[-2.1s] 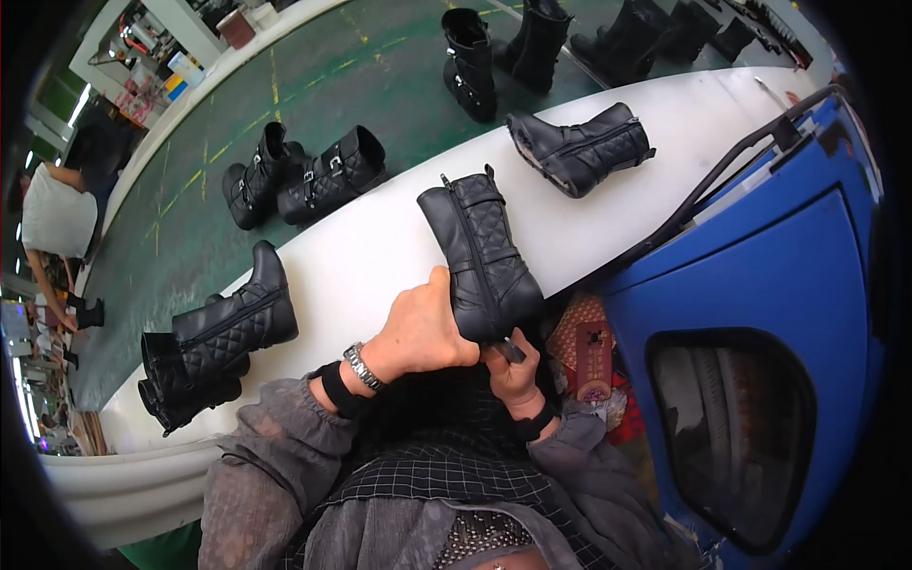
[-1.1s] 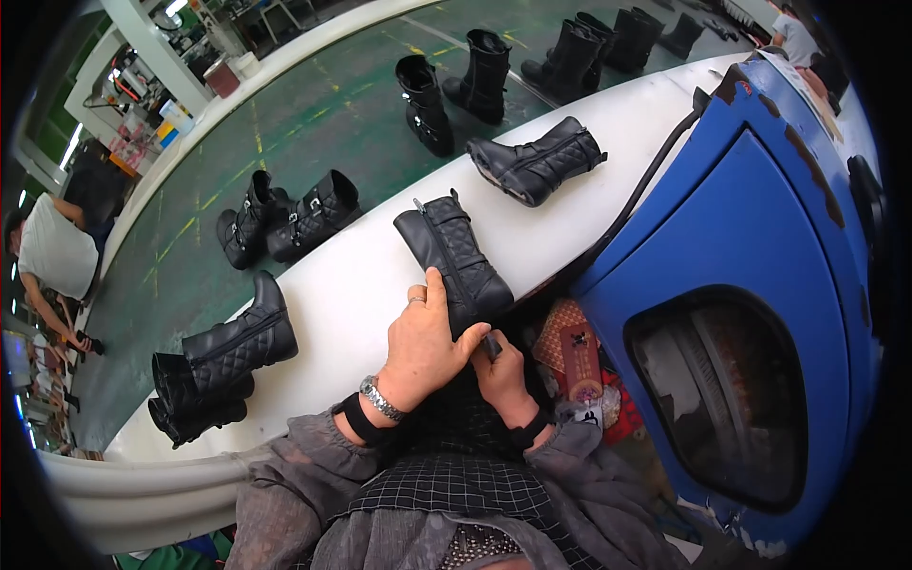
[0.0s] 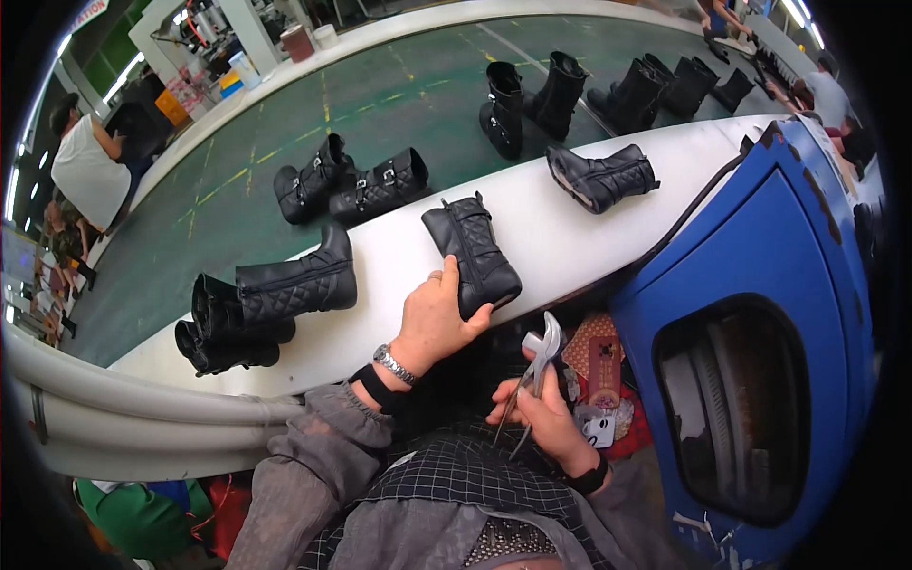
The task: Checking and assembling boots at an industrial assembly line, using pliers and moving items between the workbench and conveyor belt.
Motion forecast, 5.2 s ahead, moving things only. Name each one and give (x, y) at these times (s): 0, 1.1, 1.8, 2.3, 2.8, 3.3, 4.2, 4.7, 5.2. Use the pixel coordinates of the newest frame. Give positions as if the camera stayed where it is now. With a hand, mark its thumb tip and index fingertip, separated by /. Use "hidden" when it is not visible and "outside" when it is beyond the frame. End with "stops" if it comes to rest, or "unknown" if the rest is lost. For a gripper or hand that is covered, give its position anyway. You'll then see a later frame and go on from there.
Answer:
black quilted boot with unfinished sole: (473, 256) (475, 254) (469, 257) (467, 257) (464, 257) (462, 260) (465, 259) (456, 245) (451, 241)
metal lasting pliers: (536, 370) (508, 309) (508, 311) (519, 295) (511, 289) (509, 286) (571, 269) (571, 279) (559, 233)
left hand: (485, 309)/(449, 257) (483, 311)/(454, 256) (479, 318)/(448, 255) (480, 328)/(454, 260) (488, 318)/(463, 266) (486, 319)/(466, 268) (485, 320)/(459, 266) (463, 316)/(440, 239) (433, 314)/(425, 240)
right hand: (516, 395)/(519, 358) (508, 349)/(529, 315) (509, 351)/(519, 314) (521, 348)/(529, 300) (520, 331)/(521, 277) (513, 315)/(517, 258) (554, 338)/(585, 273) (561, 317)/(586, 252) (535, 283)/(513, 232)

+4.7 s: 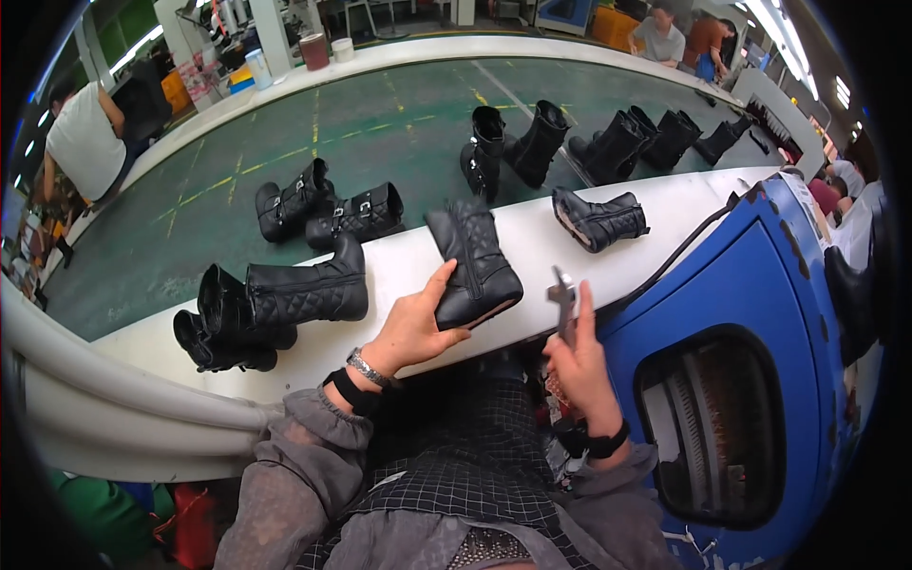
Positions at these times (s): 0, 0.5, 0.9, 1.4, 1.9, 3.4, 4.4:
black quilted boot with unfinished sole: (473, 266) (483, 263) (509, 271) (507, 292) (454, 300) (247, 184) (224, 256)
metal lasting pliers: (564, 306) (567, 271) stops
black quilted zip boot: (311, 288) (311, 288) (311, 288) (317, 294) (369, 287) (223, 196) (216, 272)
left hand: (464, 335)/(450, 261) (439, 330)/(446, 259) (398, 309)/(391, 262) (340, 335)/(331, 321) (399, 323)/(375, 295) (362, 348)/(357, 333) (333, 355)/(334, 349)
right hand: (555, 339)/(580, 283) (542, 304)/(519, 260) (477, 310)/(482, 278) (477, 304)/(485, 274) (433, 326)/(456, 263) (229, 189)/(244, 168) (296, 237)/(294, 213)

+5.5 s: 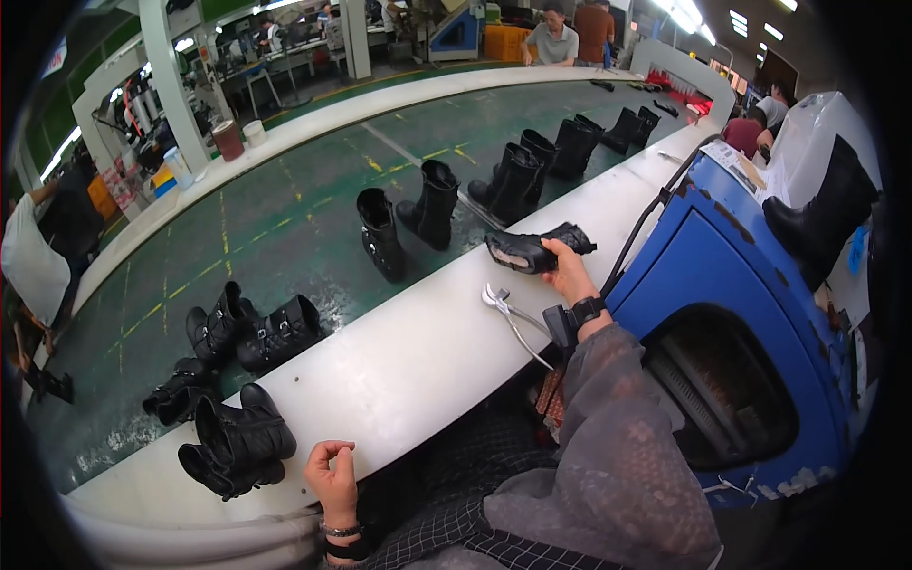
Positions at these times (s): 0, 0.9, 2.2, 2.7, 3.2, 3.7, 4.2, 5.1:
black quilted boot with unfinished sole: (536, 249) (561, 204) hidden hidden hidden hidden hidden (769, 181)
pair of black buckled boots: (237, 442) (237, 442) (237, 442) (224, 441) (186, 364) (130, 322) (131, 346) (131, 346)
left hand: (343, 451)/(347, 450) (333, 448)/(331, 444) (333, 468)/(320, 464) (325, 465)/(305, 454) (342, 458)/(329, 452) (358, 462)/(345, 455) (359, 454)/(346, 451) (347, 450)/(332, 445)
right hand: (545, 238)/(541, 246) (607, 204)/(592, 185) (718, 235)/(723, 233) (251, 492)/(216, 443) (148, 312)/(156, 307) (123, 318)/(123, 312) (186, 303)/(188, 297) (254, 352)/(263, 336)

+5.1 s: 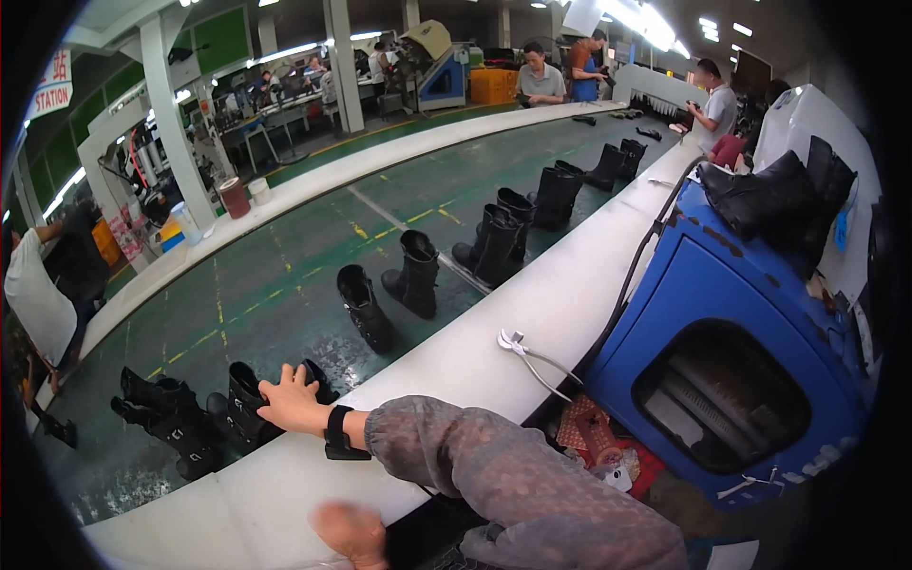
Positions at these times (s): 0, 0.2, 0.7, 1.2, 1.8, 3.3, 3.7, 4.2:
black buckled boot: (242, 408) (242, 408) (242, 408) (226, 416) (296, 445) (329, 460) (329, 460) (283, 485)
black buckled boot: (311, 385) (311, 385) (311, 385) (276, 394) (384, 401) (373, 410) (375, 408) (311, 447)
right hand: (264, 412)/(271, 396) (253, 403)/(263, 387) (276, 393)/(296, 350) (215, 405)/(226, 392) (318, 485)/(327, 463) (445, 442)/(441, 422) (413, 460)/(392, 419) (386, 481)/(352, 443)

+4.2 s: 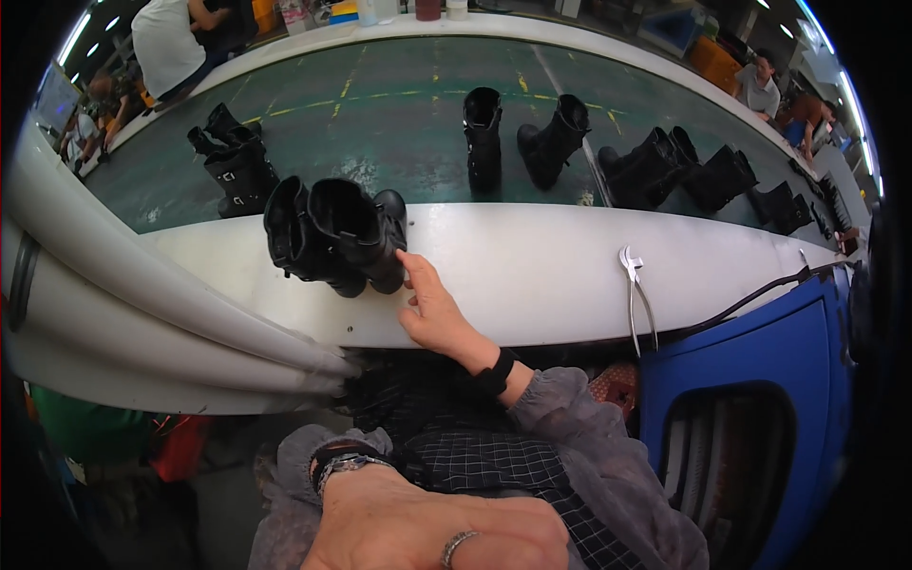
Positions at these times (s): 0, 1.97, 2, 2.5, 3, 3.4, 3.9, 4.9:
black buckled boot: (302, 239) (323, 225) stops
black quilted buckled boot: (483, 138) (483, 138) (483, 138) (483, 138) (483, 138) (421, 228) (480, 266) (483, 262)
black quilted buckled boot: (553, 141) (553, 141) (553, 141) (556, 145) (599, 253) (596, 273) (606, 272) (612, 276)
left hand: outside outside outside (445, 380)/(454, 353) (446, 304)/(416, 266) (458, 267)/(424, 243) (486, 290)/(488, 279) (518, 290)/(509, 274)
right hand: (404, 307)/(400, 250) (482, 217)/(499, 179) (504, 192)/(522, 169) (547, 143)/(552, 146) (630, 259)/(600, 252) (618, 286)/(594, 274) (612, 303)/(597, 285) (618, 296)/(607, 279)

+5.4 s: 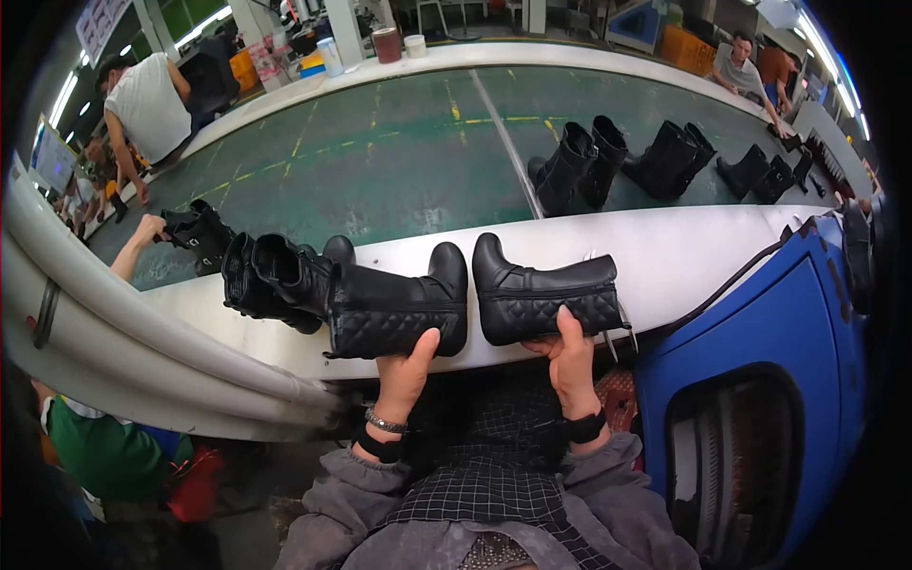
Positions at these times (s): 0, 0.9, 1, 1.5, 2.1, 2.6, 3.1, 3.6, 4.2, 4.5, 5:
black buckled boot: (252, 285) (252, 285) (252, 285) (252, 285) (252, 285) (252, 285) (252, 285) (252, 285) (353, 353) (358, 361) (366, 312)
black quilted buckled boot: (402, 306) (409, 313) (409, 312) (421, 308) (454, 283) (471, 293) stops
black quilted buckled boot: (542, 296) (537, 302) (539, 304) (539, 303) (522, 288) (541, 287) stops
left hand: (433, 334)/(422, 314) (429, 349)/(422, 328) (431, 348)/(425, 328) (467, 340)/(441, 312) (445, 314)/(437, 318) (451, 353)/(431, 308) (446, 341)/(421, 306) (430, 387)/(414, 367) (366, 401)/(337, 389) (334, 326)/(329, 337) (324, 270)/(323, 286)
right hand: (561, 310)/(544, 298) (568, 341)/(536, 331) (568, 341)/(538, 332) (579, 320)/(562, 305) (536, 350)/(537, 315) (616, 311)/(613, 285) (595, 293)/(582, 279) (591, 300)/(579, 297) (585, 301)/(583, 321) stops

